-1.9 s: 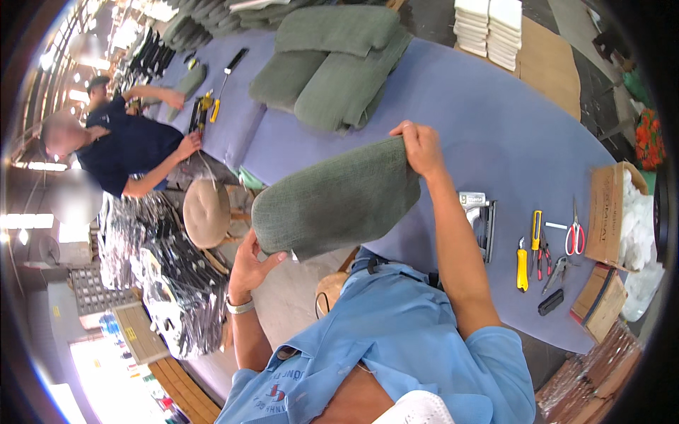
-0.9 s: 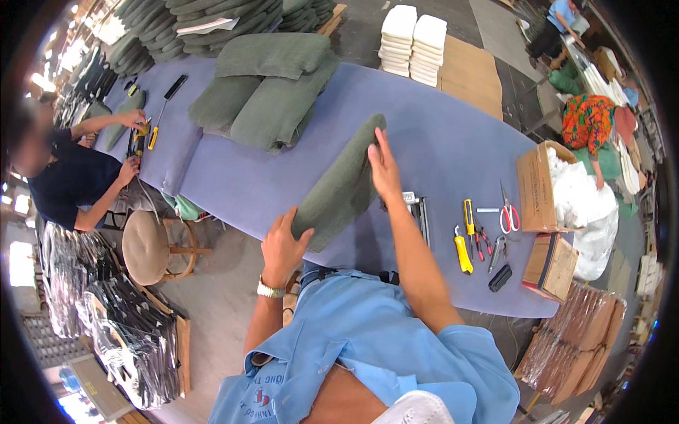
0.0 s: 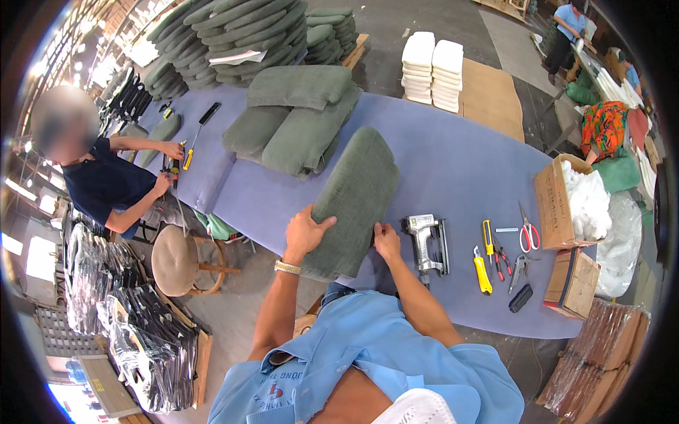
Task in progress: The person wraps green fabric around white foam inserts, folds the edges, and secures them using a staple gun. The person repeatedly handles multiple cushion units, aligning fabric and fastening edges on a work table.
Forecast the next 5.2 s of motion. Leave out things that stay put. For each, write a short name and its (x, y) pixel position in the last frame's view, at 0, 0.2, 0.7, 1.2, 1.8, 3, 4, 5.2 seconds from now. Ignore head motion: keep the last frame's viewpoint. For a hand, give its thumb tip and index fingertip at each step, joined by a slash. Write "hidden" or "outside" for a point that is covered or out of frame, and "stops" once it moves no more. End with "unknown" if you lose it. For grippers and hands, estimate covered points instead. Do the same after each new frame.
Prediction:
green fabric-covered foam cushion: (352, 204) (345, 208) (365, 204) (363, 205) (353, 228) (364, 204) (367, 202) (348, 213)
left hand: (335, 220)/(317, 204) (330, 227)/(311, 212) (355, 246)/(332, 215) (357, 241)/(335, 205) (373, 162)/(354, 147) (350, 258)/(323, 230) (334, 260)/(325, 224) (377, 157)/(368, 128)
right hand: (376, 224)/(380, 231) (376, 219)/(376, 225) (380, 206)/(381, 207) (382, 184)/(381, 202) (385, 186)/(382, 203) (376, 216)/(368, 228) (383, 223)/(380, 230) (357, 232)/(350, 245)

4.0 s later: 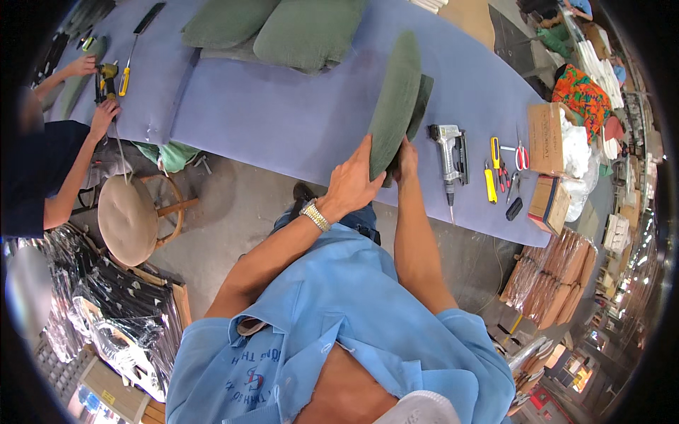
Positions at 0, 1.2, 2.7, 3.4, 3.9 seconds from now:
green fabric-covered foam cushion: (397, 106) (369, 116) (415, 81) (411, 124) (399, 168)
left hand: (381, 176)/(363, 132) (410, 59)/(399, 26) outside/(399, 6) (454, 12)/(450, 20) (443, 136)/(429, 127)
right hand: (402, 129)/(391, 134) (373, 138)/(360, 151) (430, 101)/(442, 85) (483, 89)/(448, 95) (452, 123)/(434, 126)

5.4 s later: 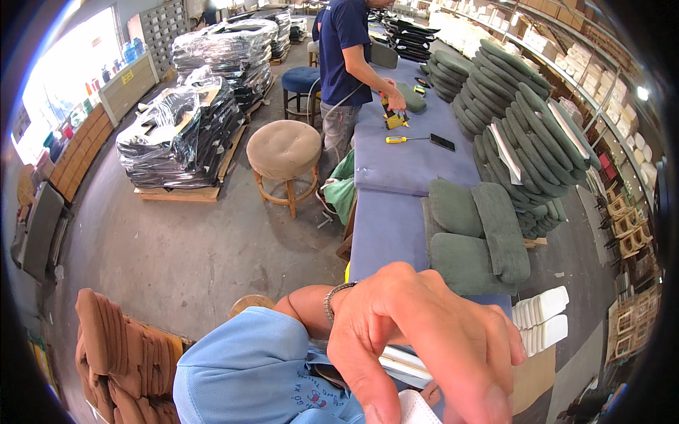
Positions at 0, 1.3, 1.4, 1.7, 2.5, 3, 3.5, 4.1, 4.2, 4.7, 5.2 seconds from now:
green fabric-covered foam cushion: (403, 364) (373, 364) (376, 367) (394, 366) (397, 369) (397, 366) (401, 364) (403, 364) (405, 364) (412, 365) (417, 362)
silver pneumatic staple gun: (392, 412) (392, 412) (392, 412) (392, 412) (392, 412) (392, 412) (416, 401) (429, 410) stops
left hand: (370, 421)/(471, 422) (458, 387)/(486, 364) (444, 387)/(475, 364) (419, 383)/(448, 363) (411, 383)/(450, 374) (418, 378)/(440, 379) stops
right hand: (434, 377)/(426, 382) (429, 393)/(421, 399) (438, 385)/(434, 393) (440, 378)/(431, 386) (433, 385)/(424, 384) (431, 386)/(423, 385) (403, 394)/(422, 401) (414, 404)/(433, 401) stops

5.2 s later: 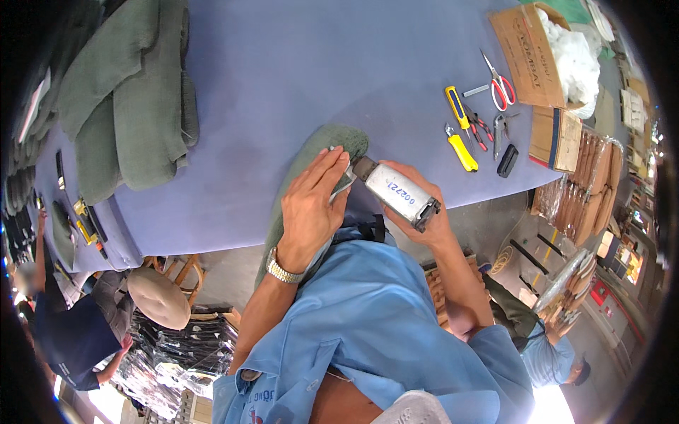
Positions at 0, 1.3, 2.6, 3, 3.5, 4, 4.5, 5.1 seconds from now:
green fabric-covered foam cushion: (308, 204) (309, 212) (304, 164) (296, 130) (287, 153) (285, 154) (268, 169) (261, 152)
silver pneumatic staple gun: (396, 192) (411, 188) (413, 179) stops
left hand: (343, 187)/(345, 157) (341, 176)/(330, 138) (254, 220)/(243, 210) (257, 206)/(268, 190) (259, 202)/(271, 184) (257, 202)/(268, 186) (232, 203)/(240, 188) (202, 203)/(204, 191)
right hand: (384, 209)/(383, 164) (394, 201)/(403, 162) (404, 76)/(397, 65) (306, 229)/(291, 223) (288, 218)/(288, 204) (287, 225)/(282, 214) (282, 227)/(282, 223) (264, 221)/(262, 222)

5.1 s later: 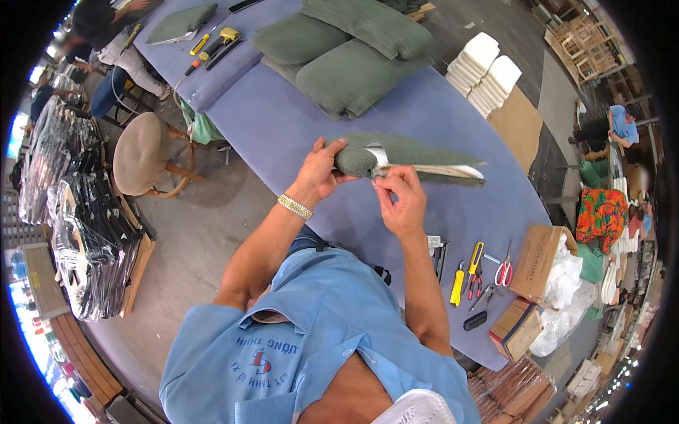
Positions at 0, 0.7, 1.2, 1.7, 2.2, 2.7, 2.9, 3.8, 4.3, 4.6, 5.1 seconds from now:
green fabric-covered foam cushion: (408, 159) (452, 137) (500, 140) (488, 135) (488, 139) (390, 237) (396, 240) (405, 225) (401, 227) stops
left hand: (341, 139)/(325, 142) (448, 87)/(425, 69) (493, 165)/(490, 119) (483, 126)/(484, 115) (490, 124)/(480, 121) (426, 211)/(425, 207) (430, 212)/(433, 208) (431, 198)/(435, 195) (424, 204)/(434, 204) stops
right hand: (375, 184)/(379, 181) (461, 138)/(461, 123) (512, 133)/(514, 127) (498, 109)/(502, 107) (507, 121)/(514, 113) (440, 213)/(445, 206) (443, 216)/(447, 208) (436, 202)/(437, 206) (437, 199)/(435, 203) (441, 201)/(444, 202) (438, 200)/(435, 201)

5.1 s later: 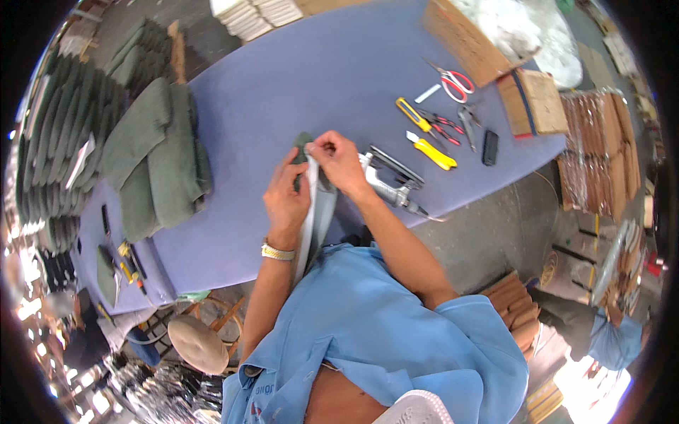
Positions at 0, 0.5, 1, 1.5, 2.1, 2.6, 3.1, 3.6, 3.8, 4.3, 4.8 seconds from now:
green fabric-covered foam cushion: (314, 210) (316, 208) (314, 208) (299, 214) (303, 216) (299, 214) (299, 215) (301, 214) (302, 214) (302, 216) (291, 217)
yellow utility knife: (433, 153) (422, 149) (357, 171) (325, 188) (311, 186) (313, 188) (311, 187) (314, 189) (315, 189) (310, 194) (309, 194)
left hand: (300, 173)/(301, 167) (307, 172)/(307, 162) (307, 168)/(304, 164) (295, 158)/(292, 147) (301, 160)/(302, 156) (298, 157)/(298, 154) (298, 159)/(300, 155) (300, 159)/(301, 155) (300, 159)/(302, 156) (299, 156)/(299, 155) (291, 160)/(290, 156)
right hand: (307, 148)/(312, 148) (423, 153)/(431, 142) (351, 152)/(344, 152) (312, 172)/(317, 171) (306, 176)/(318, 175) (308, 179)/(322, 177) (308, 177)/(321, 176) (308, 179)/(319, 179) (310, 179)/(318, 179) (305, 187)/(314, 183) (304, 183)/(315, 179)

